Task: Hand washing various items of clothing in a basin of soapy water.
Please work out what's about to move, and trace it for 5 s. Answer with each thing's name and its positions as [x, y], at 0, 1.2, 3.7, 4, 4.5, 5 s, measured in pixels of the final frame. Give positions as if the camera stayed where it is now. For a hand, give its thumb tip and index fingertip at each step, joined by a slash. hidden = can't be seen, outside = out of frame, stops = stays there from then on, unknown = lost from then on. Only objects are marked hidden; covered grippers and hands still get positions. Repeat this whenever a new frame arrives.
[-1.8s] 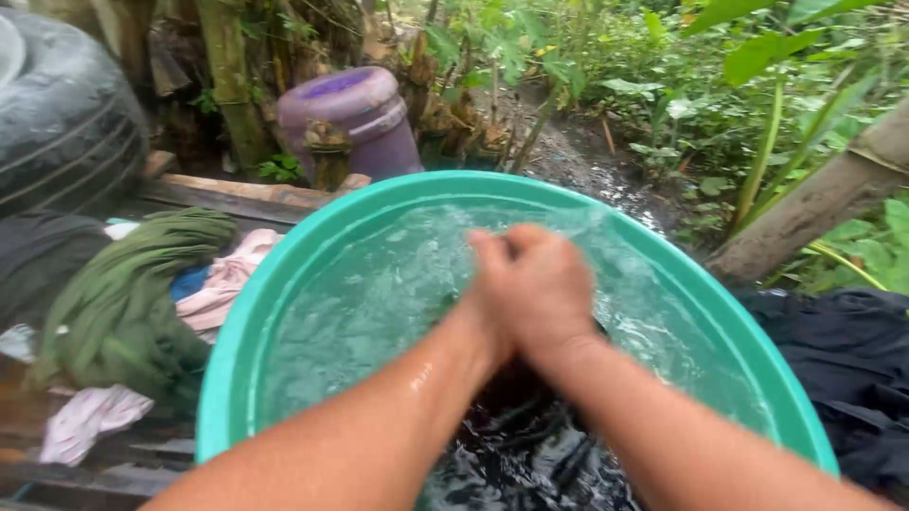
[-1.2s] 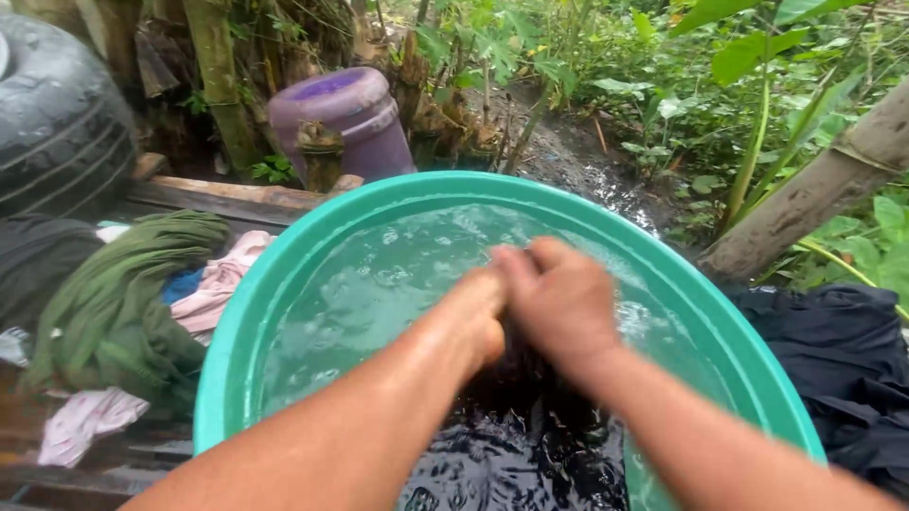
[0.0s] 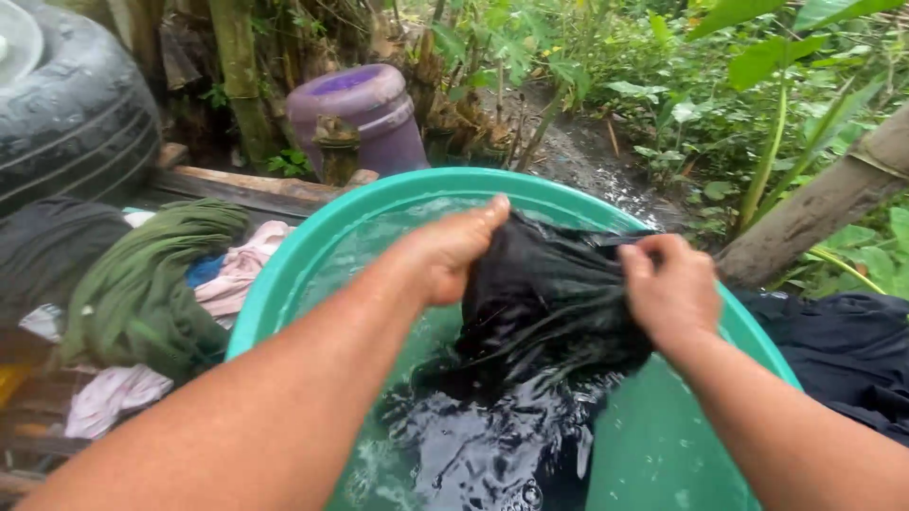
black garment with small print: [533, 334] [531, 398] [620, 245] [579, 300] [548, 310] [624, 206]
left hand: [498, 198]/[505, 218] [521, 264]/[535, 254] [580, 177]/[585, 164] [615, 182]/[631, 163] [597, 227]/[610, 179] [480, 133]/[518, 121]
right hand: [619, 247]/[635, 243] [603, 315]/[616, 315] unknown

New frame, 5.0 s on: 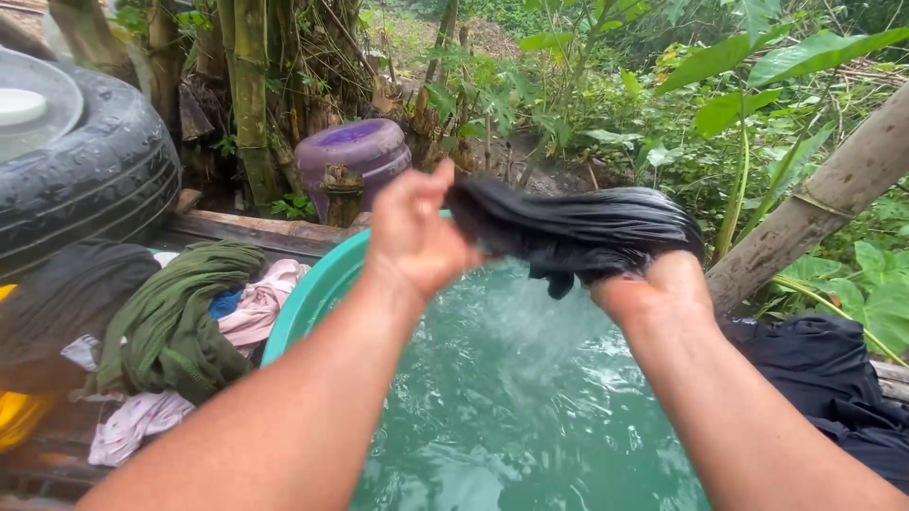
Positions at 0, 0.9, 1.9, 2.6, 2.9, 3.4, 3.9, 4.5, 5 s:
black garment with small print: [575, 230] [561, 243] [552, 291] [577, 324] [576, 374] [392, 286] [124, 339] [24, 374] [24, 374]
left hand: [455, 173]/[486, 163] [542, 154]/[558, 168] [469, 235]/[548, 259] [610, 302]/[576, 327] [622, 344]/[598, 333] [347, 154]/[370, 189] [179, 200]/[163, 168] [177, 355]/[161, 294] [515, 425]/[515, 364]
right hand: [638, 204]/[623, 196] [645, 226]/[571, 223] [591, 236]/[592, 222] [483, 402]/[482, 383] [490, 414]/[470, 380] [392, 267]/[406, 243] [173, 278]/[198, 307] [174, 410]/[167, 373] [513, 473]/[516, 406]

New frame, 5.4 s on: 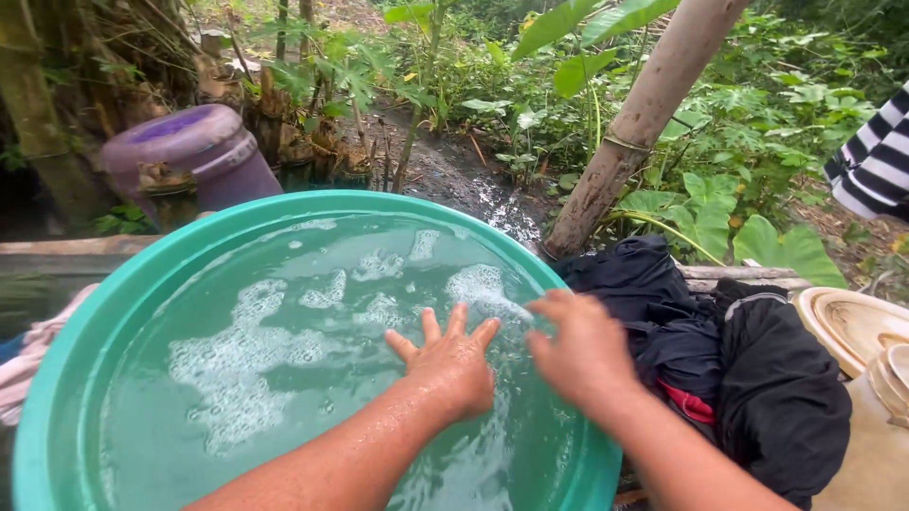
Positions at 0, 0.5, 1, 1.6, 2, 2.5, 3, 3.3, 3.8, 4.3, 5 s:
black garment with ribbed waistband: [781, 390] [769, 348] [435, 307] [467, 336] [437, 321] [394, 281] [395, 294] [374, 271] [243, 251] stops
dark navy garment: [682, 355] [682, 355] [682, 355] [682, 355] [682, 355] [682, 355] [682, 355] [666, 266] [412, 302] [445, 281] [401, 290]
left hand: [480, 378]/[491, 322] [499, 355]/[500, 307] [415, 175]/[445, 183] [406, 328]/[407, 295] [371, 287]/[363, 271] [481, 330]/[475, 290] [430, 339]/[423, 311] [433, 304]/[421, 296] [401, 209]/[410, 212] [384, 314]/[373, 291] [339, 100]/[371, 138]
right hand: [541, 341]/[541, 312] [781, 337]/[792, 316] [437, 214]/[437, 169] [425, 386]/[406, 361] [435, 362]/[447, 347] [484, 340]/[486, 314] [648, 331]/[671, 313] [697, 254]/[722, 253] [422, 341]/[434, 265] [434, 342]/[435, 325] [456, 224]/[459, 211]

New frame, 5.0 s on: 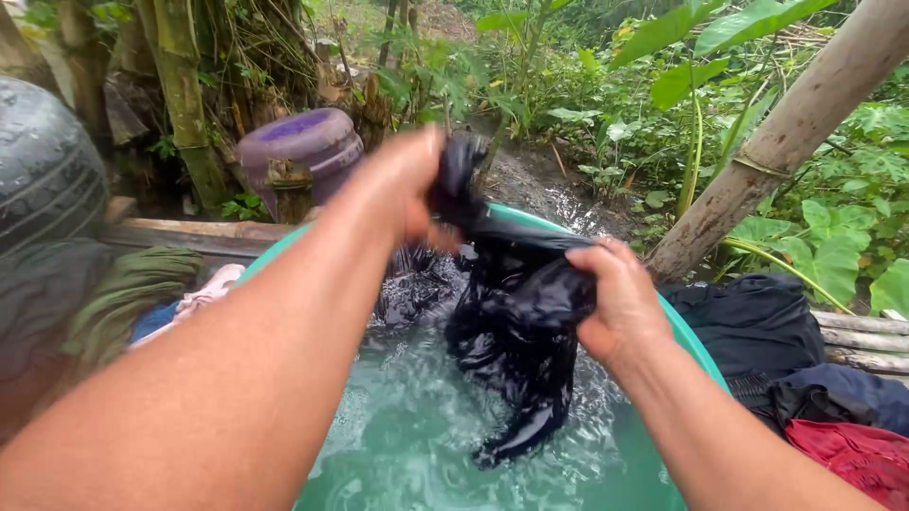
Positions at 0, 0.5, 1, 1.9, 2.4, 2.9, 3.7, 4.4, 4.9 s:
dark navy garment: [514, 312] [506, 371] [517, 318] [491, 291] [477, 333] [478, 296] [517, 226] [504, 345] [511, 252]
left hand: [455, 118]/[479, 154] [509, 271]/[524, 291] [495, 301]/[494, 274] [441, 182]/[445, 194] [444, 307]/[446, 282] [455, 189]/[485, 218] [466, 235]/[462, 246] [445, 292]/[445, 279] [453, 265]/[446, 274]
right hand: [562, 247]/[561, 232] [458, 259]/[478, 287] [507, 371]/[527, 325] [588, 243]/[590, 247] [505, 348]/[502, 313] [528, 246]/[548, 242] [658, 43]/[647, 62] [512, 325]/[512, 316] [574, 170]/[567, 169]

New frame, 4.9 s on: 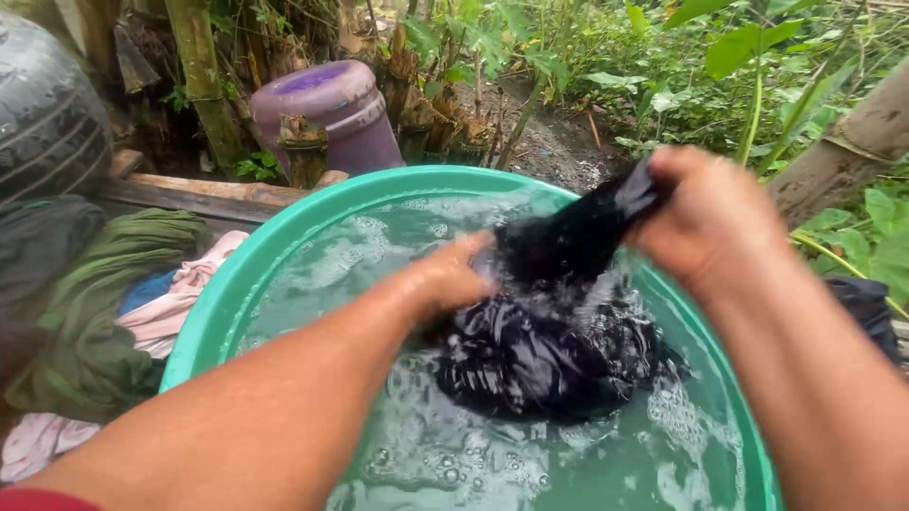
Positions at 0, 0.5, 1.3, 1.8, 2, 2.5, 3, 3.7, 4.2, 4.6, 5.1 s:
dark navy garment: [575, 248] [579, 276] [563, 305] [536, 315] [593, 304] [522, 341] [591, 330] [542, 317] [523, 315] [566, 289] [521, 253]
left hand: [493, 253]/[482, 261] [553, 230]/[549, 242] [512, 268]/[512, 249] [508, 321]/[494, 299] [514, 290]/[510, 299] [479, 208]/[474, 225] [520, 292]/[514, 292] [504, 267]/[513, 242] [471, 309]/[476, 303] [577, 202]/[580, 243] [499, 108]/[500, 139]
right hand: [656, 152]/[646, 150] [635, 196]/[618, 181] [619, 279]/[622, 275] [571, 310]/[567, 315] [536, 248]/[543, 262] [620, 255]/[640, 270] [664, 272]/[648, 279] [608, 314]/[618, 285] [581, 362]/[578, 344] [620, 218]/[596, 168] [649, 213]/[638, 198]

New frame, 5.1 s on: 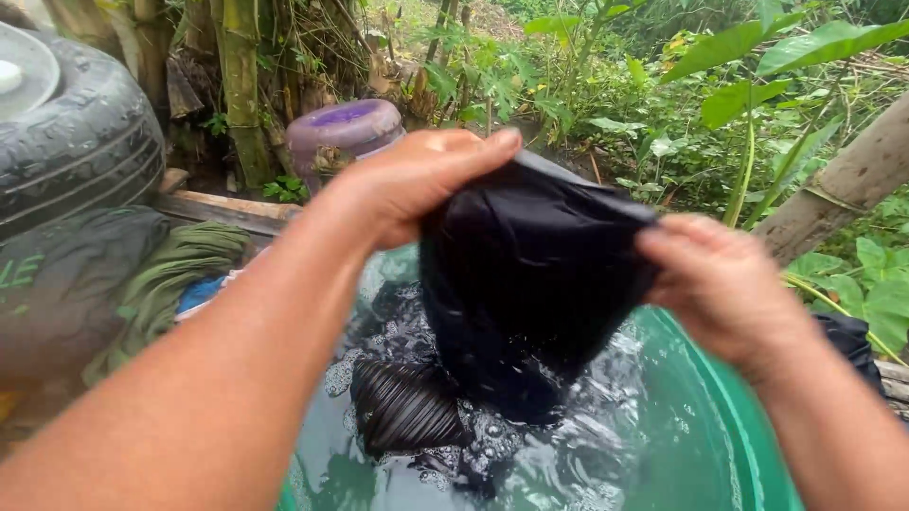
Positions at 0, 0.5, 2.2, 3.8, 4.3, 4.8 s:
dark navy garment: [525, 277] [517, 332] [501, 331] hidden [549, 273] [550, 275]
left hand: [510, 140]/[509, 168] [484, 321]/[480, 316] [482, 388]/[484, 333] [570, 345]/[492, 235] [593, 162]/[586, 150] [557, 183]/[565, 181]
right hand: [647, 242]/[636, 227] [582, 377]/[559, 357] [544, 382]/[546, 364] unknown

